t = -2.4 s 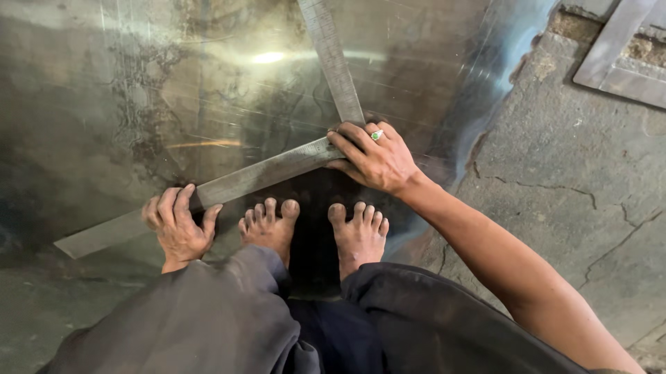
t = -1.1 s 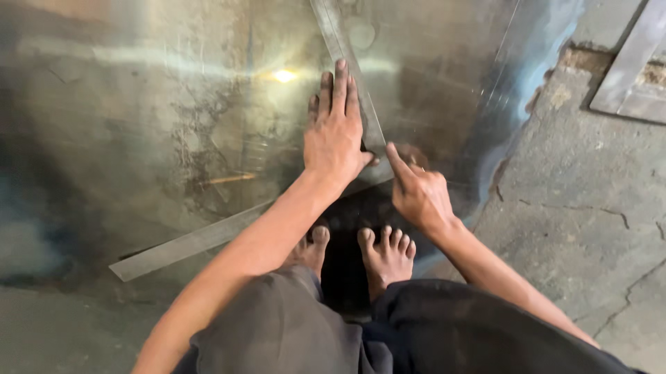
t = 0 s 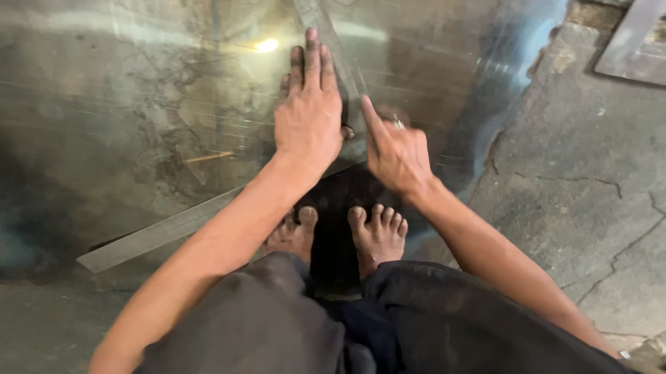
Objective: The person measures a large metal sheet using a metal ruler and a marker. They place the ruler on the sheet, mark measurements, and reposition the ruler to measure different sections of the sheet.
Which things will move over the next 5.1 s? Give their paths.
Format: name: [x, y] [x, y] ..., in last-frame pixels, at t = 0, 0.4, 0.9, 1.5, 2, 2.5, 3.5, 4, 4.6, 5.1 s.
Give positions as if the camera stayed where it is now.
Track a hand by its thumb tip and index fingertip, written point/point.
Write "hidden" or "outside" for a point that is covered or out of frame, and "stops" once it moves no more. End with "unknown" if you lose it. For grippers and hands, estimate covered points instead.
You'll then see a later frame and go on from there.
steel L-square ruler with graduations: [237, 198] [228, 202] [282, 178] [197, 21] [195, 14] [197, 14] [204, 29] [178, 63] [169, 60] [174, 66]
small white chalk marker: [363, 99] [370, 118] [333, 126] [286, 136] [275, 154] [162, 148] [302, 69] [221, 205] [211, 193] [237, 156]
left hand: [347, 130]/[319, 46] [348, 134]/[321, 46] [231, 169]/[220, 157] [121, 40]/outside [154, 28]/outside [152, 31]/outside [136, 42]/[125, 2] [129, 74]/[114, 36] [127, 72]/[114, 38] [118, 80]/[104, 43]
right hand: [375, 133]/[369, 99] [380, 134]/[369, 92] [322, 169]/[310, 146] [295, 162]/[288, 130] [284, 166]/[279, 147] [165, 158]/[163, 135] [295, 85]/[300, 80] [225, 202]/[232, 195] [213, 196]/[222, 191] [242, 162]/[251, 152]

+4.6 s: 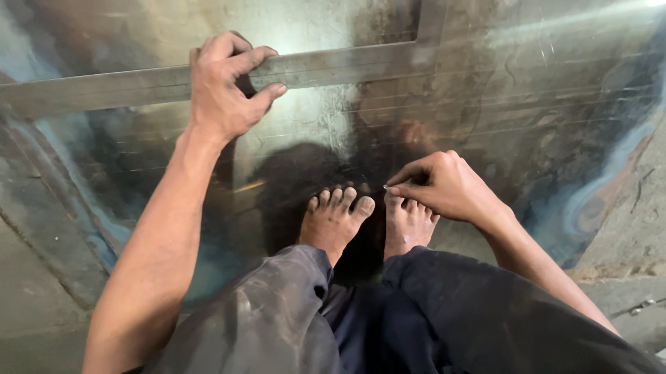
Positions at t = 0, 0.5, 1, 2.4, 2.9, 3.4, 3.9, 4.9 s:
steel L-square ruler with graduations: [323, 68] [323, 73] [325, 77] [316, 85] [309, 77] [297, 58] [297, 65] [328, 93]
small white chalk marker: [387, 188] [402, 145] [431, 86] hidden hidden hidden hidden hidden
left hand: [284, 92]/[275, 60] [276, 102]/[265, 69] [272, 107]/[264, 73] [262, 81]/[245, 30] [264, 72]/[248, 20] [392, 102]/[443, 12] [385, 100]/[448, 16] [276, 80]/[269, 27]
right hand: [394, 190]/[394, 184] [411, 150]/[414, 138] [431, 99]/[436, 85] [366, 126]/[384, 96] [365, 124]/[382, 93] [434, 117]/[463, 89] [422, 114]/[442, 63] [376, 140]/[400, 112]

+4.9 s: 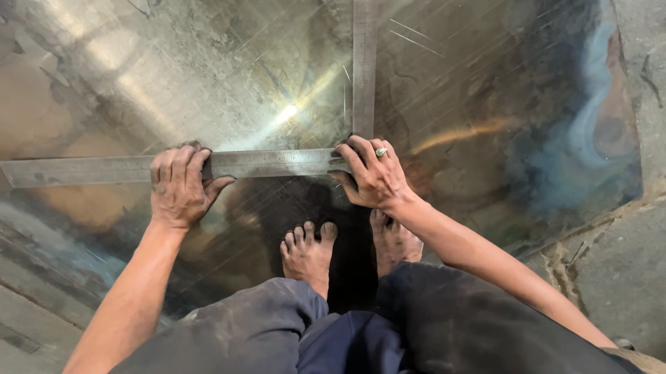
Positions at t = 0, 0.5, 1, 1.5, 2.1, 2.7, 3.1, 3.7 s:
steel L-square ruler with graduations: [276, 163] [281, 162] [248, 163] [252, 165] [313, 150] [122, 89] [54, 117] hidden
small white chalk marker: hidden [358, 122] [320, 75] [342, 95] hidden hidden hidden hidden
left hand: [235, 175]/[207, 145] [257, 174]/[226, 131] [318, 80]/[319, 79] [346, 101]/[347, 90] [290, 153]/[280, 110] [202, 187]/[188, 162] [254, 85]/[239, 88] outside
right hand: [340, 174]/[341, 145] [355, 158]/[361, 124] [359, 134]/[369, 46] [361, 134]/[367, 48] [378, 158]/[356, 118] outside outside outside

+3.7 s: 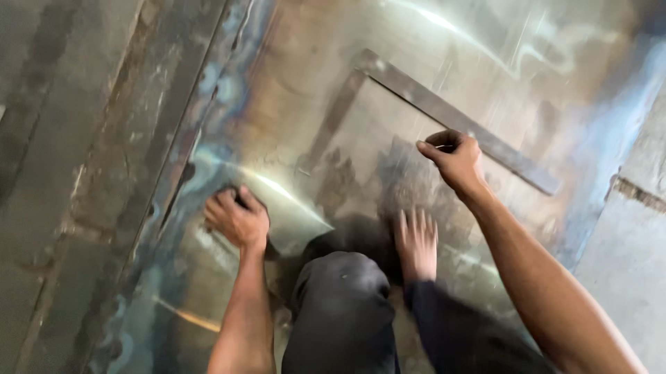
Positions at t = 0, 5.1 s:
darker gray metal L-square: [421, 97] outside
left hand: [242, 183]/[229, 191] [333, 8]/outside
right hand: [423, 147]/[432, 148] outside

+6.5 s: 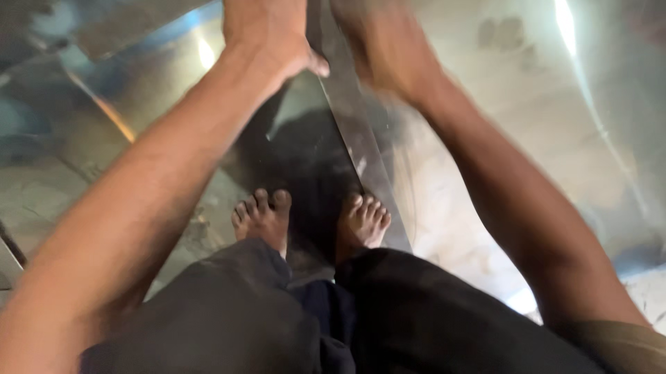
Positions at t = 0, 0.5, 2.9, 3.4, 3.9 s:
darker gray metal L-square: [344, 102] [334, 61] [331, 48] [326, 45] [345, 89]
small white chalk marker: [374, 106] [373, 145] hidden hidden hidden
left hand: [328, 78]/outside [235, 19]/outside [137, 40]/[81, 2] [130, 50]/[60, 14] [326, 62]/outside

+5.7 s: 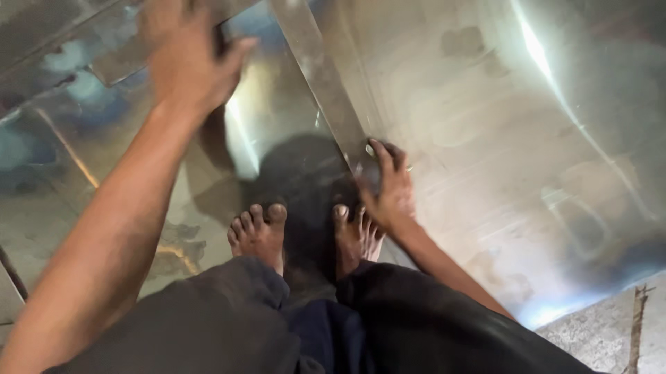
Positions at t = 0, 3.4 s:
darker gray metal L-square: [315, 68] [336, 95]
small white chalk marker: [369, 150] [440, 99]
right hand: [368, 174]/[381, 143] [412, 94]/[425, 80]

